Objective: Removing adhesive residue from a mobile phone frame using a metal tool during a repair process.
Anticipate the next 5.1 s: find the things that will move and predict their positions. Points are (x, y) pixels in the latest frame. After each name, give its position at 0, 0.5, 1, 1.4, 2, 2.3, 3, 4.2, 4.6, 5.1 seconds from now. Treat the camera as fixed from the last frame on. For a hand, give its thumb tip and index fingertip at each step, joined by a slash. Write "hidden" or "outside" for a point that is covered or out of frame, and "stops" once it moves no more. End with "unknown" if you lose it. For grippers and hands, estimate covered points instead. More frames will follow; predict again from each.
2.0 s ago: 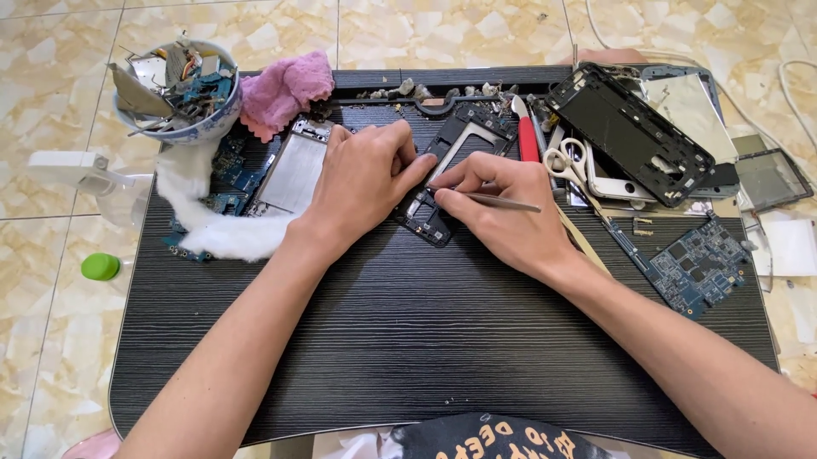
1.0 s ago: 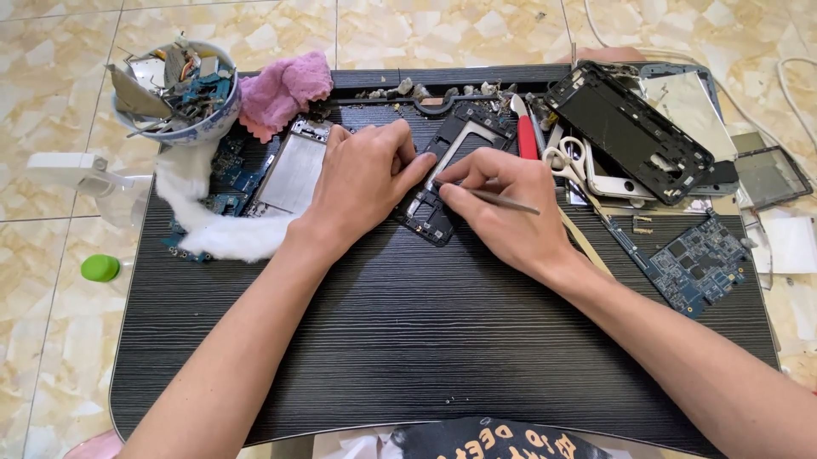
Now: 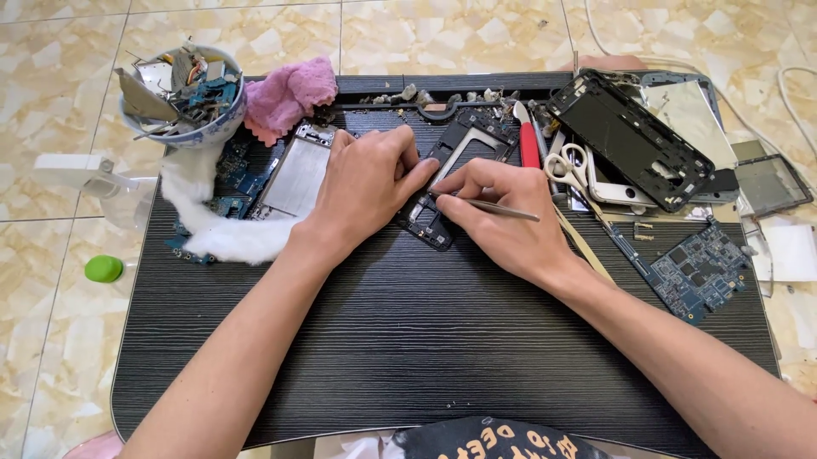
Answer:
metal tweezers: (490, 207) (489, 205) (491, 204) (491, 206) (495, 200) (490, 207) (492, 205) (498, 201) (493, 209) (513, 195)
right hand: (444, 202)/(453, 211) (444, 202)/(454, 211) (448, 198)/(457, 209) (447, 201)/(456, 212) (450, 193)/(463, 208) (447, 201)/(458, 213) (448, 198)/(457, 211) (453, 196)/(463, 211) (448, 203)/(464, 220) (464, 189)/(477, 203)

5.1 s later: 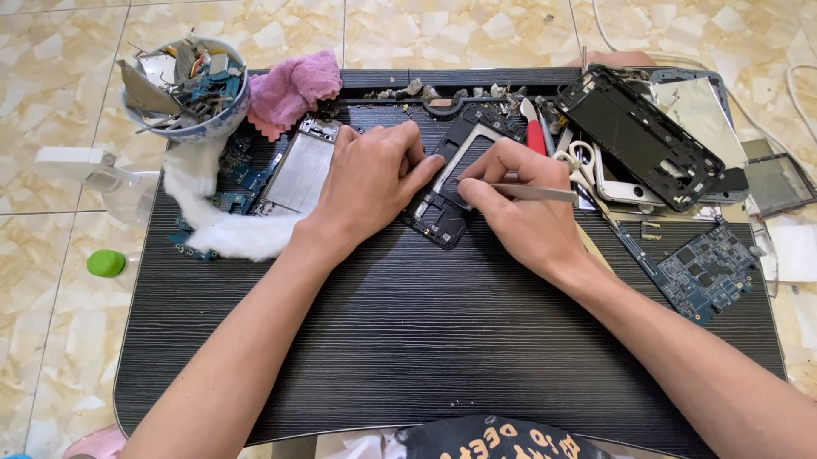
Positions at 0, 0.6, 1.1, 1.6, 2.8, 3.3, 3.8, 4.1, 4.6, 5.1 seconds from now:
metal tweezers: (517, 191) (491, 176) (477, 163) (493, 200) (479, 216) (495, 206) (509, 195) (499, 187) (506, 183) (503, 192)
left hand: (437, 162)/(416, 168) (400, 143)/(404, 137) (396, 142)/(403, 129) (426, 163)/(418, 159) (427, 161)/(416, 161) (431, 160)/(422, 159) (431, 162)/(421, 160) (431, 163)/(422, 162) (422, 169)/(435, 145) (412, 152)/(415, 139)
right hand: (467, 185)/(481, 199) (460, 180)/(465, 162) (451, 162)/(456, 161) (468, 195)/(477, 203) (455, 211)/(471, 227) (468, 207)/(484, 224) (478, 188)/(484, 196) (481, 181)/(489, 190) (475, 180)/(485, 187) (470, 188)/(479, 181)

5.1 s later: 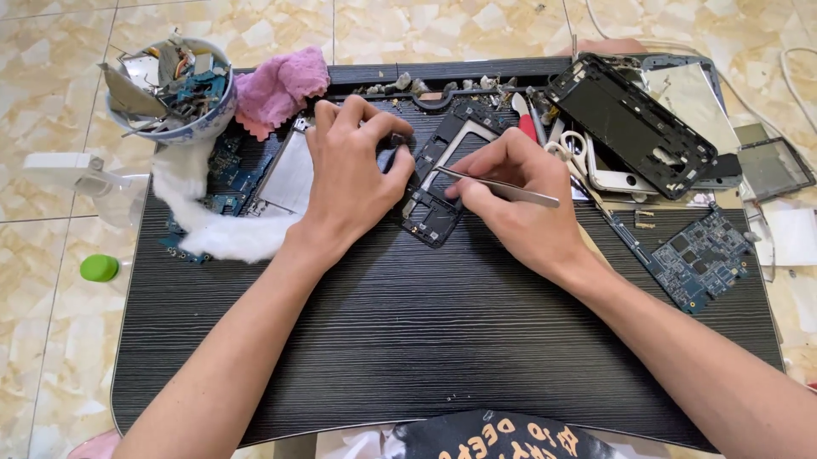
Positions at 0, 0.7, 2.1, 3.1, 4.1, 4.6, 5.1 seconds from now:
metal tweezers: (499, 187) (480, 203) (475, 205) (477, 205) (472, 214) (474, 211) (468, 218)
left hand: (406, 149)/(410, 136) (424, 158)/(416, 153) stops
right hand: (465, 183)/(474, 177) (443, 190)/(459, 200) (442, 188)/(463, 205) (442, 188)/(464, 206) (434, 191)/(457, 212) (440, 188)/(466, 212) (435, 194)/(460, 216)

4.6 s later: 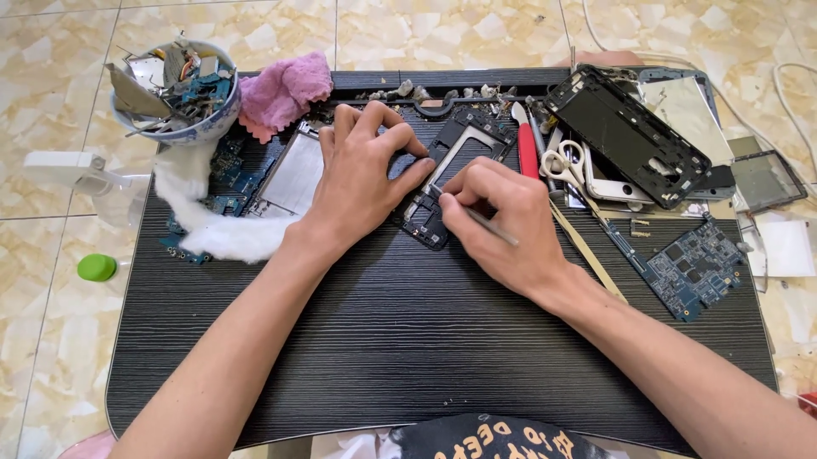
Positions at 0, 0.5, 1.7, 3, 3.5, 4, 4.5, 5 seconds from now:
right hand: (443, 192)/(468, 215) (438, 198)/(462, 219) (442, 191)/(464, 212) (440, 195)/(462, 217) (455, 180)/(477, 206) (447, 193)/(469, 219) stops

